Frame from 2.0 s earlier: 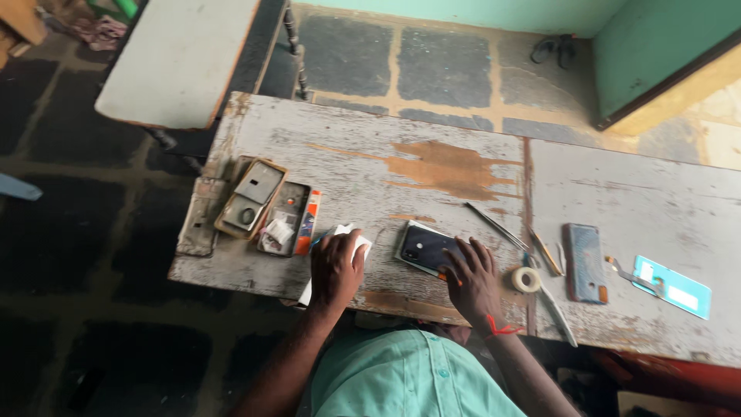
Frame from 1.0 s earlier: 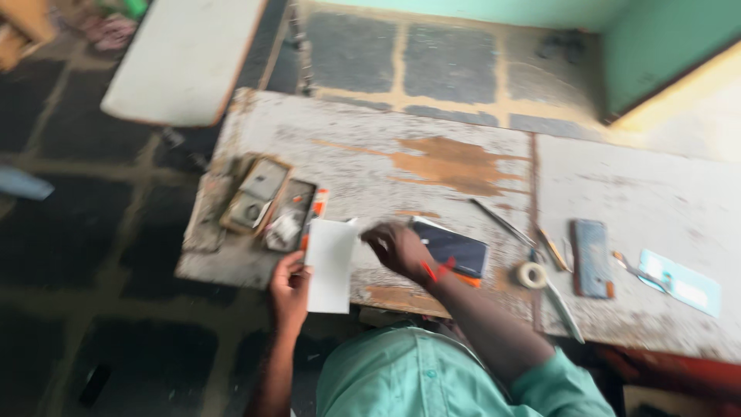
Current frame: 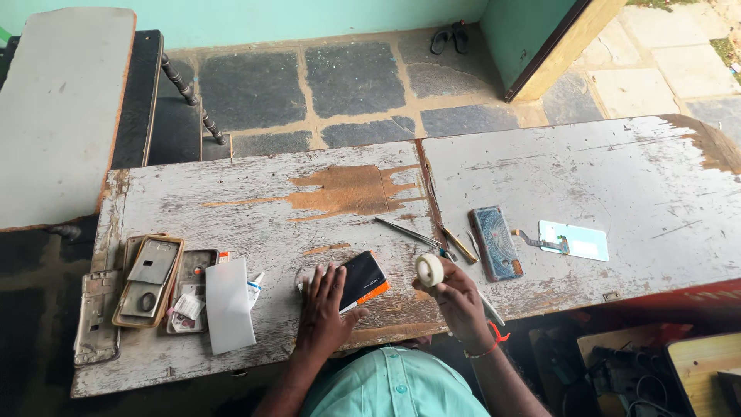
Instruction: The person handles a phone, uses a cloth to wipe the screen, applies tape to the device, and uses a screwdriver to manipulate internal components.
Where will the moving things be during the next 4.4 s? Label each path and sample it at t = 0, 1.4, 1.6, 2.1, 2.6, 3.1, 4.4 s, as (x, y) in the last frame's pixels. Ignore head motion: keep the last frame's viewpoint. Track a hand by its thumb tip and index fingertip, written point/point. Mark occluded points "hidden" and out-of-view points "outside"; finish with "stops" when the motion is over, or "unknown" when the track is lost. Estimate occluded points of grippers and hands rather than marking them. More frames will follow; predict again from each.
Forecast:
roll of clear tape: (430, 270) (473, 239) (474, 241) (468, 250) (459, 255) (445, 261) (401, 286)
left hand: (365, 309)/(343, 265) (441, 273)/(433, 241) (441, 275)/(438, 244) (438, 280)/(428, 245) (432, 281)/(414, 245) (423, 285)/(411, 251) (376, 268)/(373, 268)
right hand: (440, 288)/(431, 272) (450, 267)/(461, 229) (450, 267)/(464, 223) (442, 271)/(457, 242) (440, 269)/(443, 256) (431, 277)/(433, 261) (394, 290)/(387, 272)

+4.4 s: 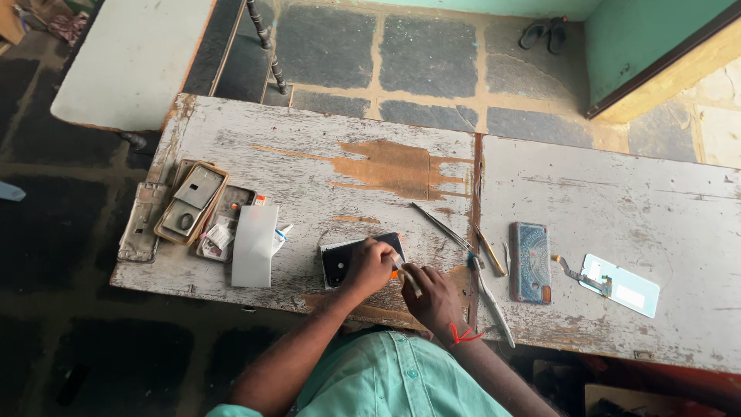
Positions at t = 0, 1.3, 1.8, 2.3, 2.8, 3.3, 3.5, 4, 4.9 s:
black smartphone: (357, 259) (359, 258) (363, 258) (363, 255) (363, 257) (368, 263) (373, 276) (385, 295) (381, 296)
roll of clear tape: (411, 281) hidden (405, 282) (405, 278) (403, 276) (406, 277) (421, 270) (423, 256) (438, 277)
left hand: (395, 256)/(392, 256) (401, 255)/(383, 234) (377, 283)/(389, 252) (376, 280)/(394, 252) (377, 277)/(392, 247) (382, 283)/(378, 229) (397, 275)/(388, 239) (405, 274)/(418, 257) (398, 278)/(401, 239)
right hand: (406, 283)/(404, 263) (393, 288)/(398, 267) (393, 290)/(409, 275) (399, 287)/(408, 287) (402, 283)/(407, 286) (406, 284)/(408, 282) (426, 278)/(416, 270) (422, 260)/(414, 265) (428, 275)/(428, 282)

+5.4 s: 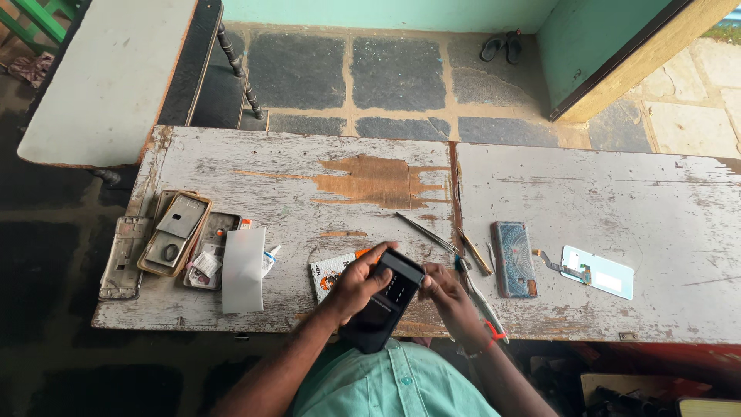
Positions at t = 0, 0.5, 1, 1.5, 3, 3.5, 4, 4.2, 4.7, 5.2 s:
black smartphone: (382, 301) (381, 310) (374, 313) (367, 311) (347, 267) stops
roll of clear tape: (432, 285) (401, 276) (427, 279) (414, 280) (389, 292) (397, 287) (383, 294) stops
metal tweezers: (424, 232) (424, 232) (424, 232) (424, 232) (431, 210) (443, 226) (394, 240) (389, 241) (403, 236) (379, 251)
left hand: (391, 275)/(396, 246) (407, 294)/(396, 247) (385, 280)/(388, 250) (385, 271)/(380, 256) (383, 316)/(376, 277) (395, 304)/(393, 270) (382, 306)/(381, 277) stops
right hand: (426, 280)/(416, 288) (399, 264)/(396, 271) (415, 275)/(419, 281) (403, 276)/(405, 278) (426, 238)/(425, 234) (423, 254)/(424, 244) (385, 269)/(387, 263) (383, 270)/(385, 264) (392, 266)/(390, 258) (388, 274)/(386, 268)

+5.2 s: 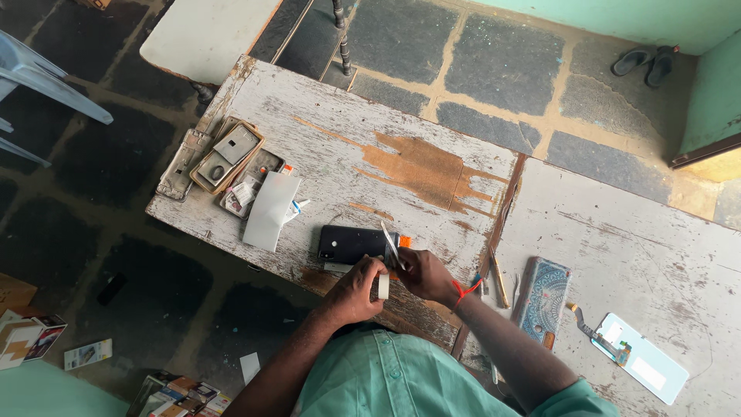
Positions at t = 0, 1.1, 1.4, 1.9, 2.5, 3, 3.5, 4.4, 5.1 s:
black smartphone: (357, 246) (357, 246) (357, 246) (357, 246) (373, 252) (382, 254) (376, 254) (368, 266) (370, 280)
roll of clear tape: (382, 286) (374, 284) (365, 253) (373, 254) (369, 282) (369, 284) (371, 288) (406, 292) (385, 287)
metal tweezers: (391, 244) (429, 238) stops
left hand: (380, 299)/(382, 271) (375, 299)/(375, 270) (357, 251)/(373, 250) (358, 252)/(367, 237) (371, 254)/(366, 252) (374, 261)/(369, 258) (374, 274)/(371, 234) (376, 248)/(385, 263) (388, 255)/(405, 269)
right hand: (397, 270)/(397, 263) (390, 273)/(391, 251) (393, 271)/(390, 244) (369, 269)/(375, 256) (363, 285)/(369, 266) (360, 291)/(371, 269) (354, 291)/(379, 291) (394, 287)/(395, 283) (364, 288)/(377, 287)

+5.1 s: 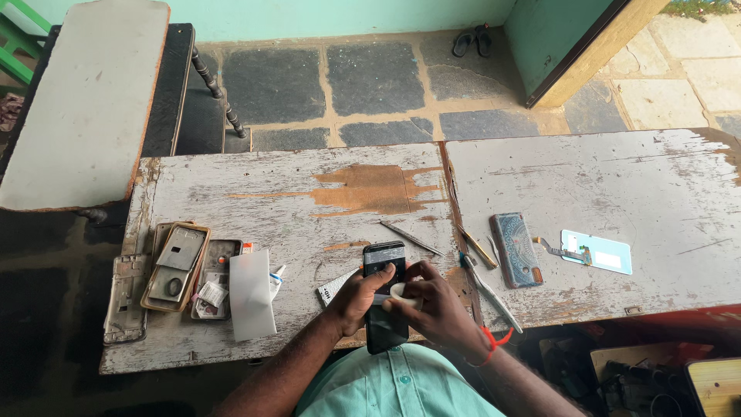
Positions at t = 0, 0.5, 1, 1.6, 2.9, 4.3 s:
black smartphone: (386, 298) (393, 299) (397, 293) (399, 299) (388, 292) (374, 266)
roll of clear tape: (406, 294) (441, 297) (427, 284) (423, 290) (422, 292) (392, 296)
metal tweezers: (411, 237) (411, 237) (411, 237) (411, 237) (411, 237) (418, 210)
left hand: (393, 266)/(408, 271) (391, 267)/(416, 272) (380, 254)/(407, 268) (392, 266)/(406, 271) (392, 275)/(400, 275) (388, 305)/(386, 271)
right hand: (391, 306)/(396, 299) (428, 298)/(438, 298) (408, 290)/(412, 296) (414, 292)/(419, 299) (408, 289)/(416, 297) (429, 241)/(430, 239)

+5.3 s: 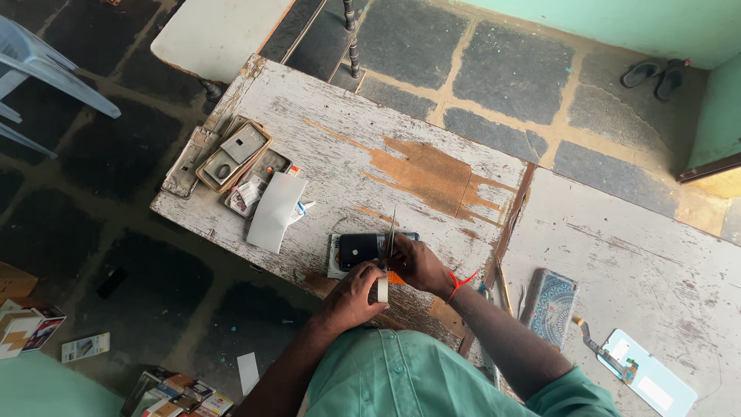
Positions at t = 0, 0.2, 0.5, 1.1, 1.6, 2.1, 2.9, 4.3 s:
black smartphone: (375, 250) (375, 250) (375, 250) (375, 250) (375, 250) (375, 250) (388, 257) (406, 271)
roll of clear tape: (381, 290) (382, 290) (382, 290) (380, 290) (366, 265) (376, 263) (358, 281) (377, 310)
metal tweezers: (393, 234) (381, 236) (436, 219) (450, 216) stops
left hand: (387, 305)/(382, 273) (387, 308)/(383, 275) (388, 309)/(384, 275) (385, 309)/(381, 276) (357, 259)/(376, 263) (366, 265)/(372, 248) (359, 253)/(353, 248) (368, 264)/(376, 284)
right hand: (388, 261)/(388, 251) (389, 264)/(386, 252) (445, 244)/(445, 232) (387, 271)/(389, 243) (390, 280)/(388, 250) (370, 275)/(373, 263) (349, 283)/(357, 268) (368, 303)/(367, 306)

